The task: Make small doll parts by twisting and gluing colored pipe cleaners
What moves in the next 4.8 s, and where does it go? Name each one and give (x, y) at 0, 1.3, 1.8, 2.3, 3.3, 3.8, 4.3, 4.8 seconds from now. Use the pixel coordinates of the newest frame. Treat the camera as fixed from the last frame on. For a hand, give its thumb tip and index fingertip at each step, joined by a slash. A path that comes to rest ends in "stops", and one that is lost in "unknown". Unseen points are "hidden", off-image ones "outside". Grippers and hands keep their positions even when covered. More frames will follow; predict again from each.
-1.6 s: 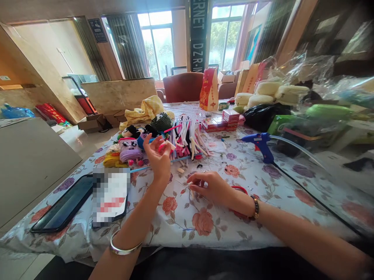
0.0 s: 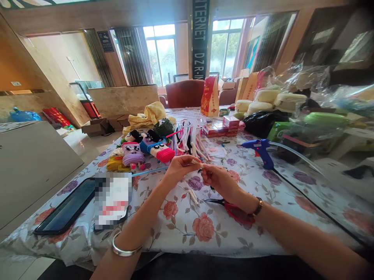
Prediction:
small cream coiled pipe cleaner doll part: (196, 161) (194, 162) (194, 163) (183, 153) (173, 148) stops
left hand: (203, 167)/(201, 162) (201, 167)/(199, 170) (202, 168)/(201, 170) (191, 156)/(190, 157) (182, 149)/(180, 152) (180, 150)/(177, 152) stops
right hand: (203, 164)/(205, 175) (201, 167)/(202, 178) (201, 168)/(204, 180) (212, 156)/(210, 165) (227, 148)/(226, 150) (213, 150)/(212, 151) (193, 150)/(194, 148) (198, 140)/(199, 137)

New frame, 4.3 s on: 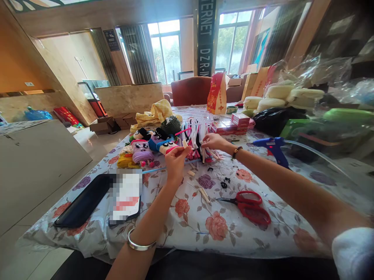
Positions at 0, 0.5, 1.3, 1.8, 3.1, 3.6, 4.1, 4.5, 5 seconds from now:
small cream coiled pipe cleaner doll part: (185, 145) (184, 145) (185, 145) (185, 145) (179, 144) (179, 144) (183, 145) (183, 145) (172, 148)
long white pipe cleaner: hidden hidden hidden hidden hidden hidden (200, 122) (195, 97) (200, 121)
left hand: (192, 147)/(188, 150) (191, 146)/(187, 150) (191, 147)/(187, 152) (191, 147)/(188, 152) (183, 145)/(185, 149) (183, 146)/(186, 150) (188, 148)/(189, 149) (187, 147)/(189, 149) (178, 149)/(178, 150)
right hand: (202, 147)/(203, 145) (207, 138)/(209, 135) (214, 150)/(214, 149) (224, 144)/(223, 145) (200, 133)/(204, 131) (199, 126)/(197, 128) (206, 122)/(205, 125) (212, 110)/(207, 112) (206, 123)/(206, 126)

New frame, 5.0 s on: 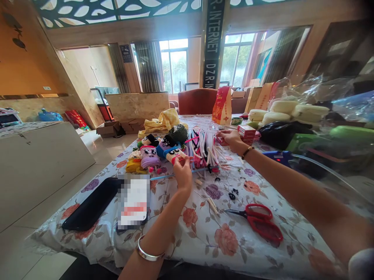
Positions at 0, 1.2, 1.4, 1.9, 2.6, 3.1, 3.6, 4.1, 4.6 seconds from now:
small cream coiled pipe cleaner doll part: (182, 155) (164, 162) (164, 162) (164, 162) (191, 157) (186, 160) stops
pink pipe cleaner: hidden hidden hidden hidden hidden hidden hidden (192, 156) (206, 142)
left hand: (187, 156)/(187, 157) (170, 161)/(169, 161) (170, 161)/(168, 161) (170, 161)/(168, 161) (196, 160)/(196, 159) (192, 162)/(191, 161) (192, 164)/(191, 162) stops
right hand: (214, 133)/(214, 135) (208, 155)/(206, 152) (210, 154)/(207, 152) (208, 153)/(206, 150) (200, 161)/(199, 160) (199, 147)/(198, 150) unknown

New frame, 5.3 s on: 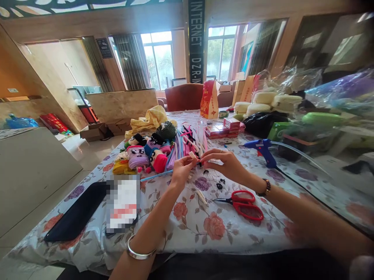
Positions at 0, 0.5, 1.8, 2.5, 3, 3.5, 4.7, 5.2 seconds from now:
small cream coiled pipe cleaner doll part: (193, 156) (205, 158) (207, 157) (209, 157) (207, 157) (207, 158) (212, 168) (213, 170)
pink pipe cleaner: (204, 144) (218, 144) (229, 144) (226, 148) (226, 145) (231, 143) (210, 147) (210, 151)
left hand: (201, 158)/(199, 159) (210, 163)/(208, 162) (212, 163)/(208, 161) (211, 164)/(209, 161) (210, 162)/(207, 162) (209, 163)/(208, 164) (218, 174)/(212, 174) (219, 177)/(212, 177)
right hand: (204, 165)/(200, 164) (210, 160)/(208, 161) (213, 161)/(211, 162) (212, 162)/(210, 163) (212, 163)/(210, 163) (213, 163)/(211, 163) (214, 172)/(215, 171) (215, 173)/(216, 170)

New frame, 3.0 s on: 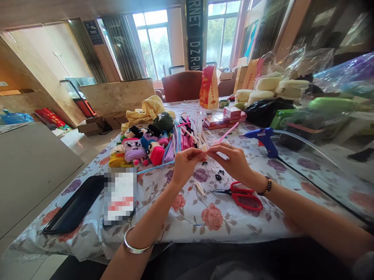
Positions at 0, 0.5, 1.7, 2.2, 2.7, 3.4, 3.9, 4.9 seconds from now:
small cream coiled pipe cleaner doll part: (205, 149) (205, 149) (209, 160) (211, 161) (210, 161) (210, 155) (210, 154) (210, 158)
pink pipe cleaner: (225, 135) (230, 132) (207, 137) (207, 142) (206, 132) (212, 128) (205, 135) (206, 137)
left hand: (208, 154)/(205, 154) (207, 154)/(206, 155) (216, 166)/(210, 166) (216, 169)/(210, 168) (215, 167)/(207, 162) (213, 162)/(208, 158) (213, 161)/(206, 158) (213, 163)/(208, 161)
right hand: (210, 154)/(208, 155) (210, 154)/(208, 154) (211, 164)/(212, 163) (212, 164)/(213, 161) (210, 164)/(211, 165) (211, 158)/(212, 160) stops

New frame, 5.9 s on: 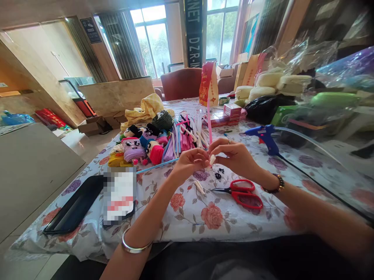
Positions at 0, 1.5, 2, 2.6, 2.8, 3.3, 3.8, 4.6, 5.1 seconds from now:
small cream coiled pipe cleaner doll part: (212, 159) (211, 148) (209, 145) (208, 145) (209, 146) (209, 146) (206, 147) (203, 149) (206, 151)
pink pipe cleaner: (209, 124) (222, 128) (227, 128) (222, 128) (225, 127) (221, 133) (222, 128) (220, 129) (210, 141)
left hand: (215, 166)/(208, 160) (208, 152)/(210, 148) (211, 153)/(212, 152) (211, 154)/(209, 152) (210, 154)/(207, 149) (211, 153)/(208, 148) (207, 152)/(207, 150) (208, 153)/(204, 153) (209, 156)/(208, 158)
right hand: (209, 161)/(209, 161) (209, 151)/(208, 151) (211, 149)/(211, 150) (211, 149)/(209, 151) (210, 150)/(208, 151) (209, 151)/(208, 152) (209, 151)/(207, 152) (207, 152)/(207, 154) (208, 155)/(210, 157)

